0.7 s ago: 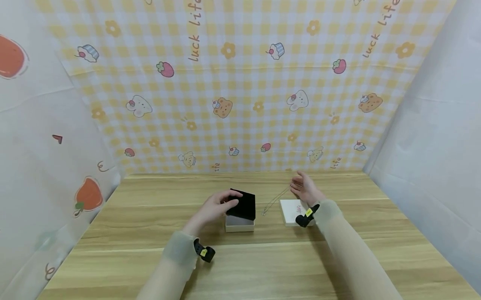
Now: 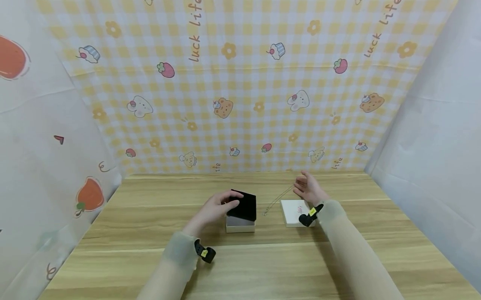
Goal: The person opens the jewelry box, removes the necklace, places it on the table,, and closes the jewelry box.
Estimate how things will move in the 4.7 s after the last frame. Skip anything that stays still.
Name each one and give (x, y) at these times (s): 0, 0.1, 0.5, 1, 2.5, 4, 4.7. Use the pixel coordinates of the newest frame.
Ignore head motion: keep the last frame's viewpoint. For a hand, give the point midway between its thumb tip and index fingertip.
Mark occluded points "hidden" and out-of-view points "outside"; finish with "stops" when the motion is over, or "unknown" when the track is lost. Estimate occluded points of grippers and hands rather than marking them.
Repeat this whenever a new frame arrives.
thin chain necklace: (277, 199) (278, 199) (279, 198) (280, 198) (286, 194) stops
left hand: (238, 200) (238, 200) (238, 200) (239, 200) (234, 196) (236, 191) (230, 189)
right hand: (298, 176) (299, 176) (299, 176) (301, 176) (274, 170) (249, 192) (246, 197)

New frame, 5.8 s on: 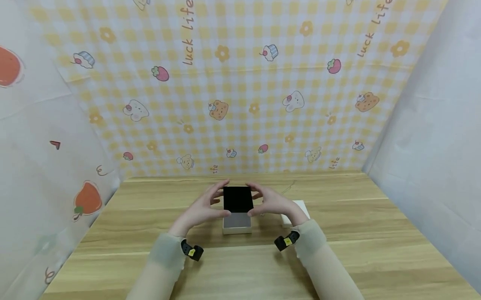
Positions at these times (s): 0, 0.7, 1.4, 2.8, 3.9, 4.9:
black foam insert: (238, 199) (236, 202) (237, 203) (238, 209) (237, 213) (236, 215)
left hand: (227, 197) (226, 200) (227, 202) (227, 208) (227, 212) (226, 216)
right hand: (244, 198) (242, 200) (243, 202) (244, 209) (243, 213) (242, 215)

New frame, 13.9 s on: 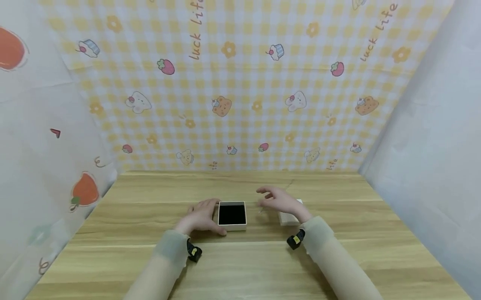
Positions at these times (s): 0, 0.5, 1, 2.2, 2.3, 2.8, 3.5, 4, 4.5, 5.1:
white jewelry box lid: (292, 213) (292, 213) (293, 211) (293, 212) (293, 211) (292, 211) (285, 210) (278, 208) (269, 207) (260, 208)
right hand: (255, 197) (275, 202) (284, 212) (285, 213) (285, 213) (283, 212) (276, 210) (270, 209) (260, 208) (251, 209)

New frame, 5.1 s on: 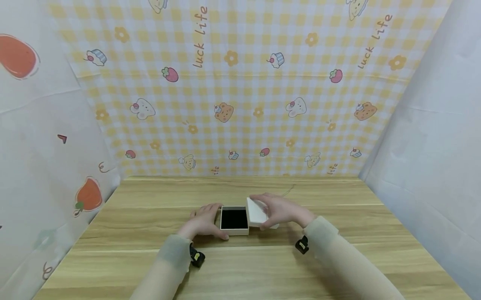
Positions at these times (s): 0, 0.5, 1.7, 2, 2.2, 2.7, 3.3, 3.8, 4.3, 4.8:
white jewelry box lid: (262, 212) (256, 213) (243, 214) (240, 215) (238, 215) stops
right hand: (253, 213) (246, 215) (233, 215) (230, 216) (228, 216) stops

